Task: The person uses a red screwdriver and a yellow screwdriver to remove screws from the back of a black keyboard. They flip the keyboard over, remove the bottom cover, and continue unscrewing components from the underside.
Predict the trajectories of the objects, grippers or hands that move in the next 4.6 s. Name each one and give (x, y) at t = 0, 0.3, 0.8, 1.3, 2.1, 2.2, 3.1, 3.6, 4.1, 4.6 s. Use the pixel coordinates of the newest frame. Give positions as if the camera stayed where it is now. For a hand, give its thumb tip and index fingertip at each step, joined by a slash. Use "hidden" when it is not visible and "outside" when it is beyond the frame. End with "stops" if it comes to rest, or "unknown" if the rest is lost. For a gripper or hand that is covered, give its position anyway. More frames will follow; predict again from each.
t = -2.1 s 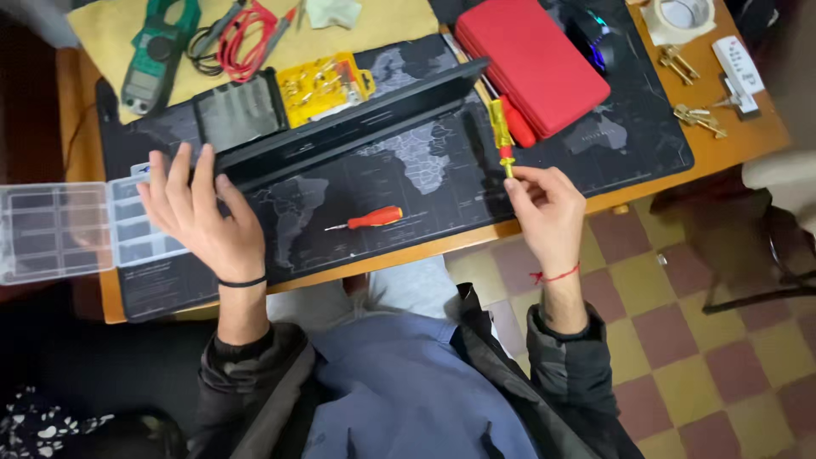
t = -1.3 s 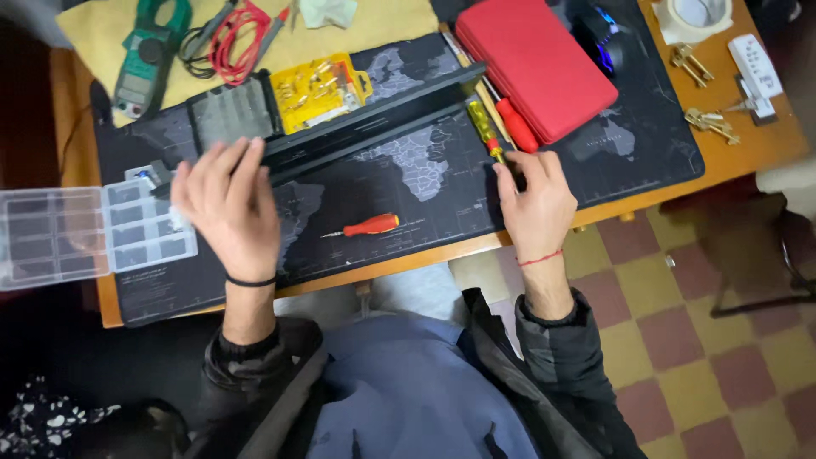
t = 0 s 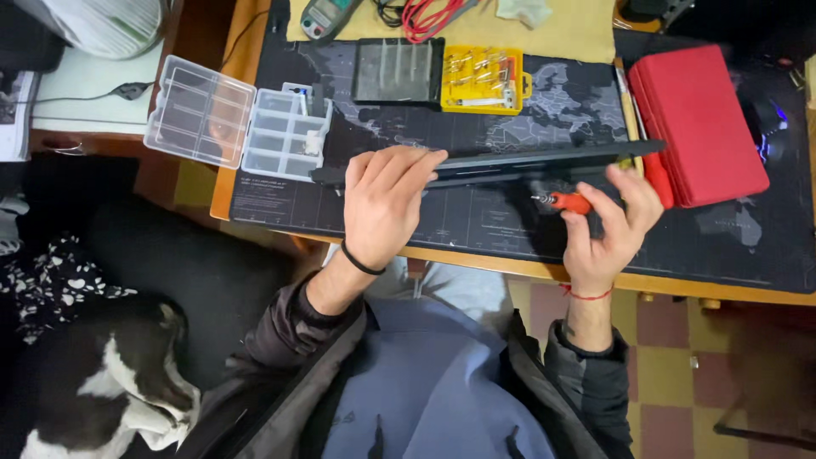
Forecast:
black keyboard: (488, 166) (477, 162) (493, 170) (478, 164) (470, 165) (469, 162) (485, 161) (479, 159) (467, 165) (421, 160)
red screwdriver with yellow marks: (571, 203) (584, 193) (527, 195) (505, 168) (505, 164) (503, 163) (499, 165) (498, 163) (560, 173) (548, 178)
clear plastic compartment box: (247, 125) (247, 125) (247, 125) (247, 125) (247, 125) (247, 125) (263, 79) (271, 82) stops
left hand: (435, 171)/(442, 155) (413, 155)/(430, 146) (435, 163)/(450, 150) (334, 157)/(332, 139) (246, 175)/(241, 166) (246, 174)/(244, 165) (282, 124)/(285, 129) (378, 174)/(379, 141) (344, 148)/(364, 145) (306, 138)/(324, 133)
right hand: (562, 214)/(580, 184) (582, 204)/(591, 178) (534, 206)/(537, 176) (509, 182)/(514, 157) (508, 170)/(519, 159) (500, 175)/(517, 158) (496, 179)/(511, 160) (497, 175)/(508, 153) (558, 190)/(573, 160) (553, 193)/(559, 164)

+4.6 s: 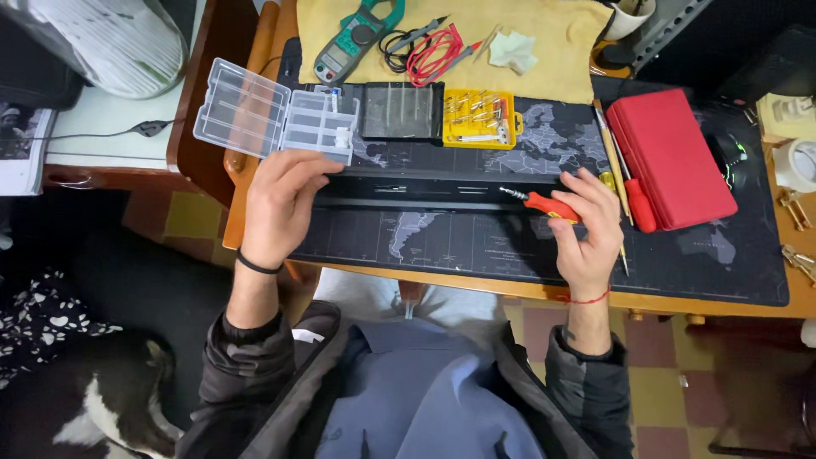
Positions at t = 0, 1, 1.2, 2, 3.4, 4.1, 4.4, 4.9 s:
black keyboard: (431, 190) (424, 185) (425, 184) (415, 187) (414, 184) (402, 180) stops
red screwdriver with yellow marks: (546, 205) (556, 208) (575, 204) (567, 214) (591, 194) (618, 198) (636, 195) (617, 224)
left hand: (324, 171)/(342, 166) (478, 196)/(503, 182) (476, 193)/(502, 181) (461, 187)/(491, 184) (516, 200)/(527, 189) (510, 197)/(529, 185) (505, 202)/(526, 191) (505, 204)/(524, 197)
right hand: (552, 218)/(554, 192) (565, 220)/(559, 197) (586, 217)/(575, 195) (578, 224)/(567, 206) (604, 204)/(594, 187) (615, 204)/(618, 184) (646, 199)/(629, 185) (578, 210)/(608, 206)

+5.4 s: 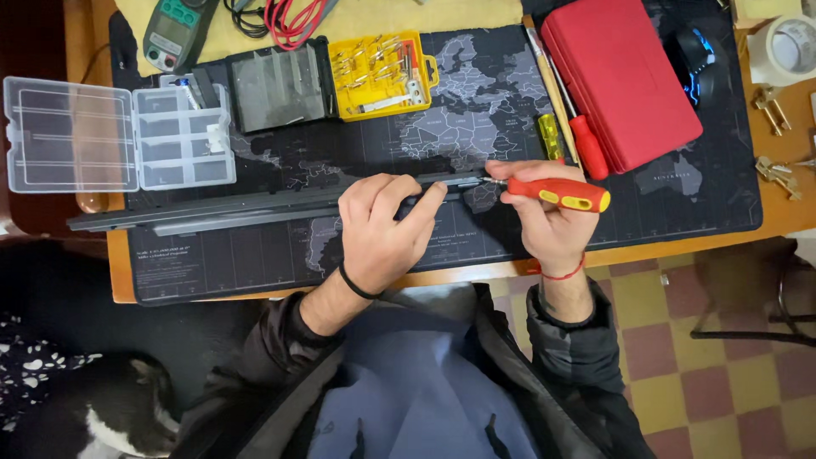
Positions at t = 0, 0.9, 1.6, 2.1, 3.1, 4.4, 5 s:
red screwdriver with yellow marks: (552, 191) (527, 200) (520, 124) (539, 222) (516, 239) (556, 163) (549, 176)
left hand: (426, 199)/(444, 190) (419, 183)/(443, 162) (423, 191)/(439, 189) (428, 194)/(444, 186) (449, 192)/(442, 168) (436, 197)/(441, 175) (408, 200)/(413, 181)
right hand: (500, 189)/(518, 179) (475, 188)/(494, 175) (491, 162)/(496, 149) (486, 211)/(506, 198) (483, 214)/(481, 197) (518, 176)/(522, 151) (512, 185)/(523, 164)

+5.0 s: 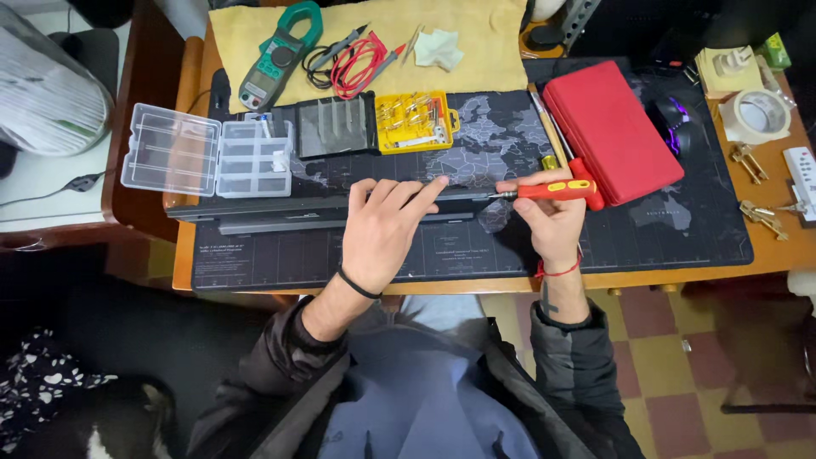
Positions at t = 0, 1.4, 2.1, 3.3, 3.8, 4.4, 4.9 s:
left hand: (431, 200)/(436, 185) (447, 213)/(464, 198) (462, 207)/(480, 196) (460, 211)/(486, 196) (454, 220)/(473, 193) (460, 212)/(482, 194) (441, 207)/(461, 195)
right hand: (518, 197)/(527, 183) (514, 206)/(526, 195) (531, 206)/(535, 198) (528, 207)/(532, 201) (523, 204)/(528, 197) (526, 204)/(530, 198) (526, 196)/(533, 186)

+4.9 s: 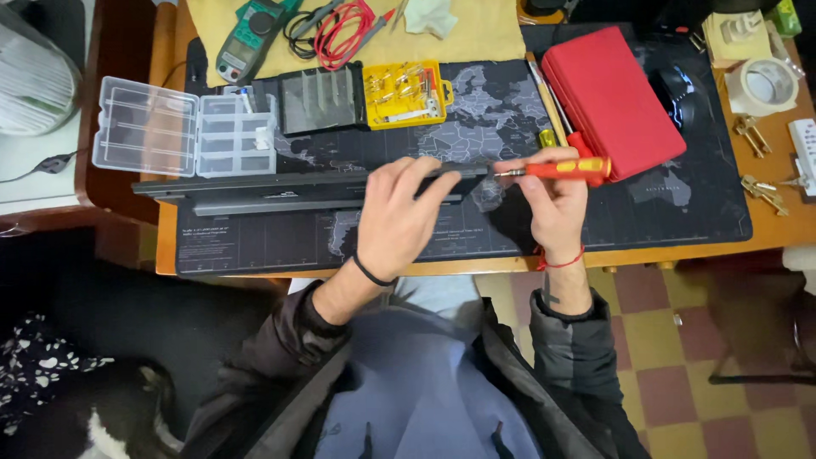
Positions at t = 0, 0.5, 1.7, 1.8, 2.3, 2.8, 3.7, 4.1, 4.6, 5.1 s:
black keyboard: (314, 189) (311, 185) (310, 191) (312, 189) (313, 187) (306, 188) (300, 190) stops
red screwdriver with yellow marks: (558, 170) (520, 154) (509, 152) stops
yellow translucent screwdriver: (548, 140) (548, 140) (555, 154) (558, 160) (587, 145) (556, 192) (530, 197) (510, 202) (493, 216) (504, 185)
left hand: (434, 186)/(455, 174) (426, 179)/(445, 169) (424, 188)/(445, 176) (424, 190)/(445, 177) (420, 192)/(440, 176) (422, 197)/(439, 178) (426, 197)/(440, 184) (425, 199)/(441, 188) (427, 196)/(437, 183) (423, 194)/(433, 179)
right hand: (523, 175)/(531, 163) (507, 171)/(514, 176) (545, 167)/(565, 163) (546, 176)/(570, 165) (576, 149)/(600, 123) (576, 192)/(551, 175) (501, 196)/(500, 195) (468, 195)/(477, 184) (452, 189)/(467, 182) (460, 183)/(478, 181)

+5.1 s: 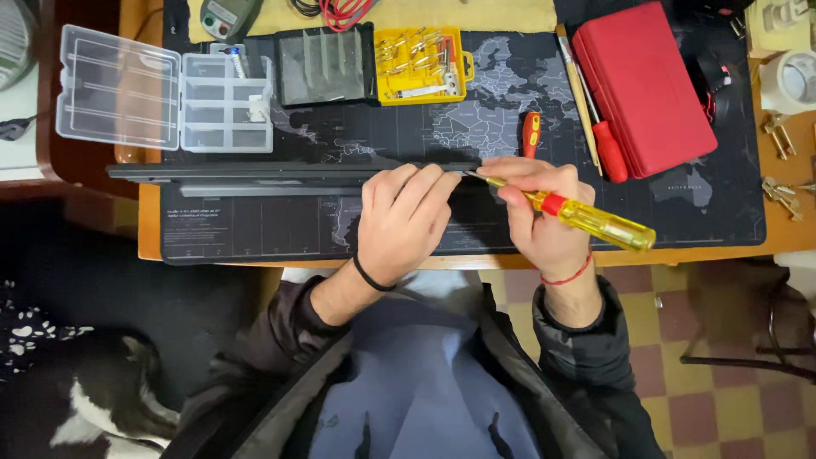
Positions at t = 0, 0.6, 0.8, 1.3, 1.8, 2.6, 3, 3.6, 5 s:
yellow translucent screwdriver: (558, 207) (539, 232) (535, 234) (547, 208) (525, 107) (566, 237) (529, 257) (542, 229) (570, 159)
left hand: (442, 190)/(454, 175) (438, 193)/(450, 166) (442, 191)/(450, 166) (443, 188)/(447, 174) (455, 180)/(446, 171) stops
right hand: (490, 186)/(508, 184) (482, 211)/(498, 194) (473, 215)/(490, 195) (474, 191)/(495, 185) (482, 131)/(486, 157) (505, 217)/(519, 197) (463, 232)/(486, 211) (471, 208)/(487, 192) (516, 162)/(502, 163)

